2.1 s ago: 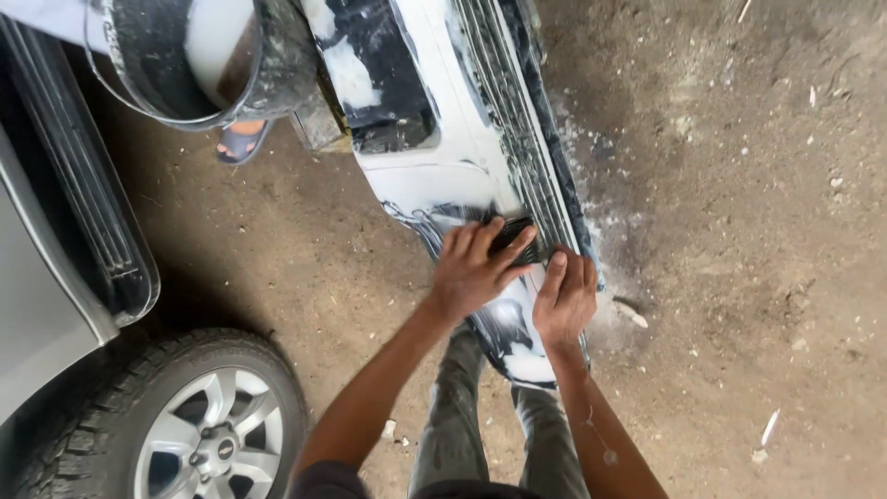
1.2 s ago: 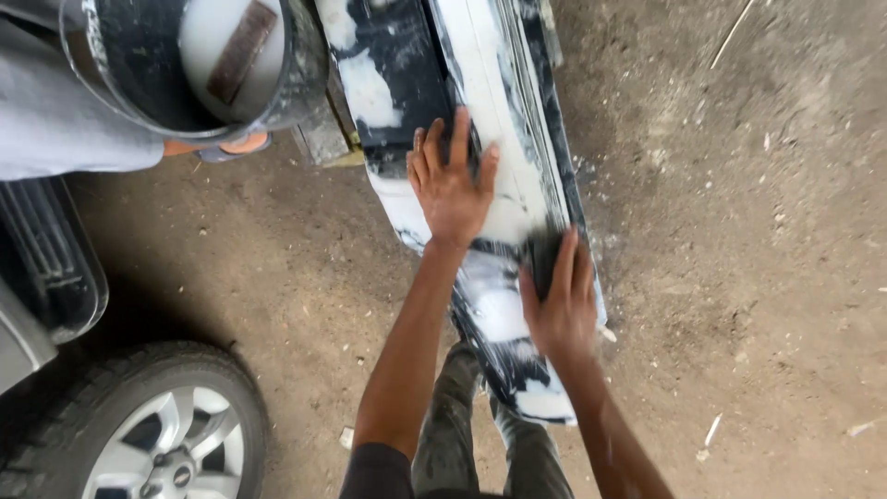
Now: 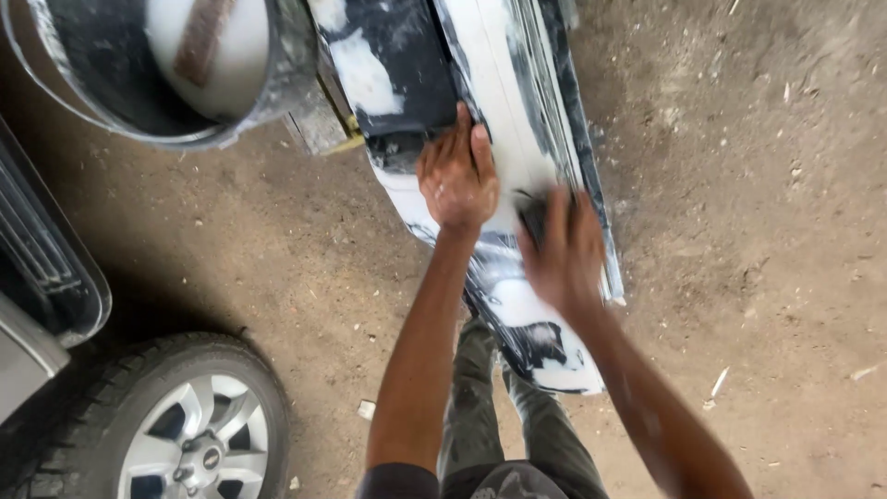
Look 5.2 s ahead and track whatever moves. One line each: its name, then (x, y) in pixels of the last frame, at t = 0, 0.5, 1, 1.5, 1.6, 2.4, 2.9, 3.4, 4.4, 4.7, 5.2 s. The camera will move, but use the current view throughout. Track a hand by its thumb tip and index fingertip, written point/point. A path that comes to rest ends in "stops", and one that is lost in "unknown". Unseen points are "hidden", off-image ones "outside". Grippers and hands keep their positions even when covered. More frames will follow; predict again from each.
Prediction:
black sanding block with sandpaper: (543, 218) (544, 220) (540, 156) (531, 142) (523, 115) (539, 151) (529, 115) (528, 92) (534, 219) (606, 357) (612, 370)
left hand: (476, 132)/(464, 110) (480, 133)/(470, 109) (476, 132)/(467, 110) (476, 134)/(465, 112) (478, 134)/(466, 112) (483, 132)/(472, 112) (481, 133)/(472, 115) (483, 133)/(474, 113) (500, 140)/(470, 115) (524, 147)/(473, 113) (514, 142)/(466, 109)
right hand: (522, 235)/(566, 188) (525, 239)/(565, 193) (518, 183)/(555, 131) (507, 176)/(538, 118) (503, 169)/(535, 107) (515, 183)/(552, 124) (510, 165)/(542, 106) (506, 146)/(540, 83) (507, 235)/(556, 198) (579, 335)/(618, 328) (584, 350)/(637, 352)

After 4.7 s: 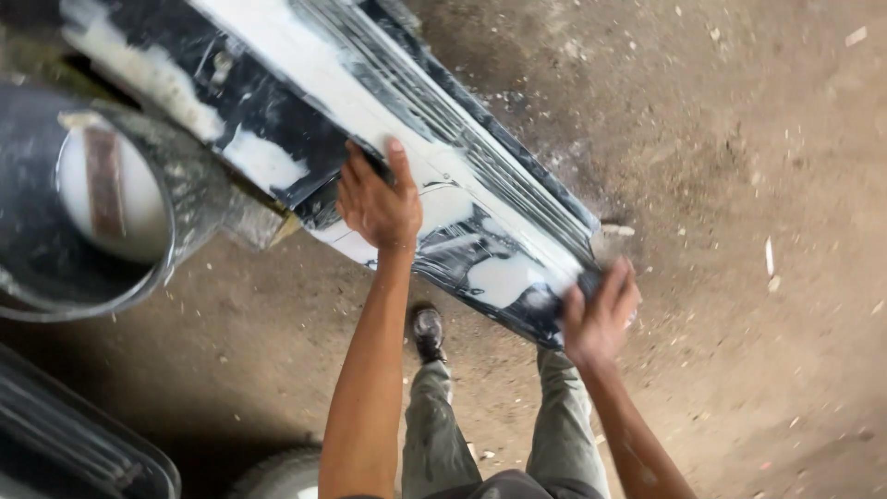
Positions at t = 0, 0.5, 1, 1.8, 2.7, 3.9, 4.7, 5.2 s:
black sanding block with sandpaper: (593, 288) (609, 297) (576, 293) (602, 312) (564, 288) (522, 236) (574, 287) (565, 269)
left hand: (398, 146)/(350, 142) (392, 147)/(345, 141) (388, 151)/(329, 133) (385, 146)/(348, 139) (376, 144)/(350, 140) (378, 145)/(347, 140) (380, 145)/(349, 141) (390, 149)/(334, 124)
right hand: (558, 282)/(591, 257) (574, 293)/(621, 269) (557, 282)/(603, 263) (563, 304)/(592, 286) (528, 275)/(566, 244) (515, 232)/(535, 216) (548, 268)/(590, 242) (542, 266)/(585, 237)

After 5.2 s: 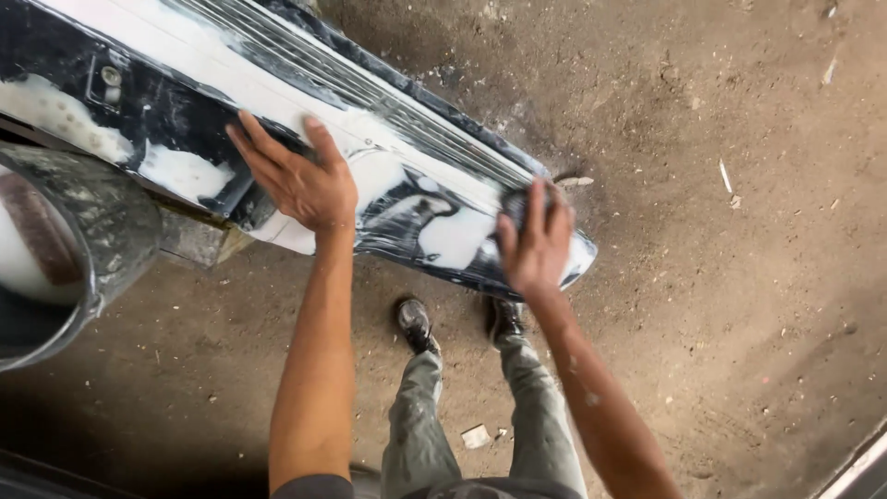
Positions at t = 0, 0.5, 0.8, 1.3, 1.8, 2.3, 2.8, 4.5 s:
black sanding block with sandpaper: (524, 211) (666, 249) (713, 257) (621, 264) (498, 273) (476, 251) (465, 246) (503, 296)
left hand: (315, 123)/(250, 111) (497, 192)/(451, 143) (578, 243)/(537, 203) (641, 281)/(587, 246) (520, 260)/(476, 258) (509, 235)/(476, 248) (481, 221)/(454, 245) (522, 272)/(506, 288)
right hand: (501, 213)/(536, 173) (656, 252)/(672, 221) (704, 255)/(718, 224) (648, 249)/(621, 214) (482, 198)/(465, 177) (316, 170)/(265, 130) (312, 157)/(269, 121) (309, 138)/(300, 102)

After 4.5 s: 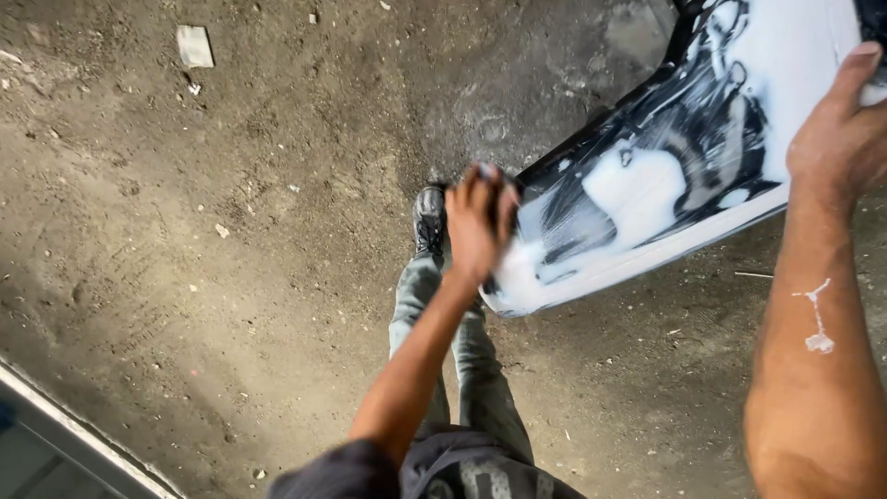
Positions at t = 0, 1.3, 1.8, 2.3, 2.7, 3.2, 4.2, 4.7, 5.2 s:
black sanding block with sandpaper: (496, 198) (691, 109) (629, 200) (580, 252) (608, 241) (562, 270) (567, 293) (580, 267) (580, 275)
left hand: (518, 230)/(508, 206) (696, 164)/(699, 116) (641, 235)/(648, 192) (609, 273)/(614, 235) (631, 261)/(635, 224) (596, 282)/(608, 250) (585, 301)/(619, 286) (586, 285)/(618, 273) (587, 300)/(629, 278)
right hand: (860, 70)/(873, 77) (844, 72)/outside (835, 71)/outside (829, 76)/outside (826, 79)/(884, 55) (829, 61)/outside (822, 61)/outside (837, 65)/(881, 50) (826, 78)/(869, 62)

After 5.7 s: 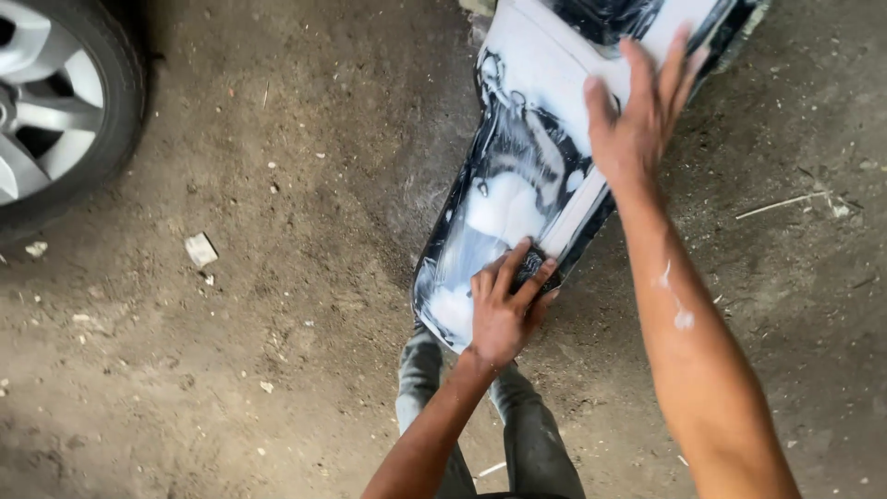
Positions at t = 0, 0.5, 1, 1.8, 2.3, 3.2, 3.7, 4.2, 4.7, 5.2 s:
black sanding block with sandpaper: (531, 273) (547, 298) (568, 250) (504, 347) (501, 328) (502, 366) (460, 422) (464, 405) (453, 379) (477, 358)
left hand: (556, 296)/(553, 262) (526, 297)/(543, 256) (564, 189)/(571, 142) (544, 184)/(557, 142) (566, 217)/(560, 140) (566, 202)/(560, 128) (551, 249)/(561, 186) (482, 371)/(511, 344) (497, 365)/(517, 342) (545, 335)/(547, 310)
right hand: (586, 92)/(624, 56) (553, 303)/(579, 291) (528, 241)/(575, 241) (485, 325)/(512, 337) (490, 297)/(513, 304) (492, 347)/(502, 367) (457, 410)/(460, 424) (462, 395)/(468, 401) (459, 374)/(466, 377) (497, 370)/(498, 362)

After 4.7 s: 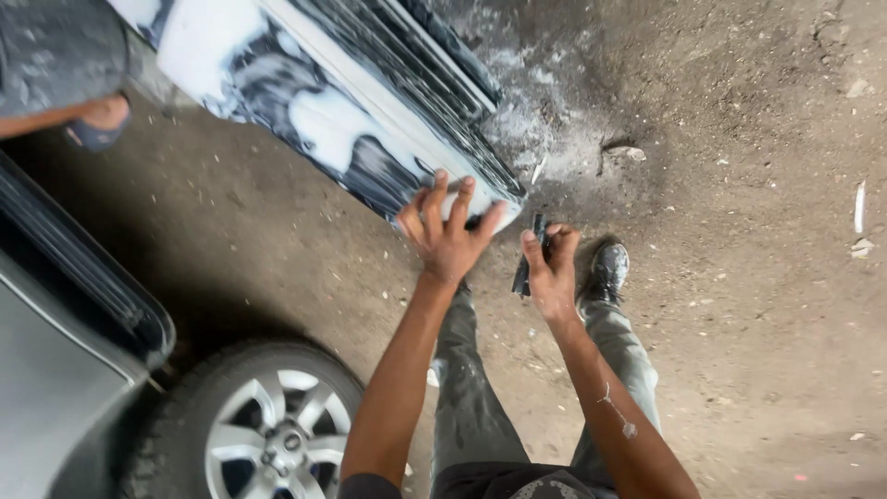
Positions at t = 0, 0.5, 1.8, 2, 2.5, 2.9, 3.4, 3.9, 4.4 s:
black sanding block with sandpaper: (535, 249) (529, 211) (520, 210) (500, 234) (502, 232) (500, 224) (533, 195) (517, 204) (513, 219)
left hand: (503, 200)/(461, 171) (480, 130)/(464, 116) (486, 123)/(477, 112) (488, 118)/(480, 107) (489, 118)/(481, 108) (489, 118)/(481, 107) (484, 126)/(476, 116) stops
right hand: (526, 241)/(546, 232) (544, 195)/(560, 184) (541, 191)/(547, 190) (532, 201)/(541, 197) (523, 209)/(538, 203) (504, 213)/(535, 203) (489, 207)/(525, 197) (503, 187)/(542, 177) (526, 210)/(550, 201)

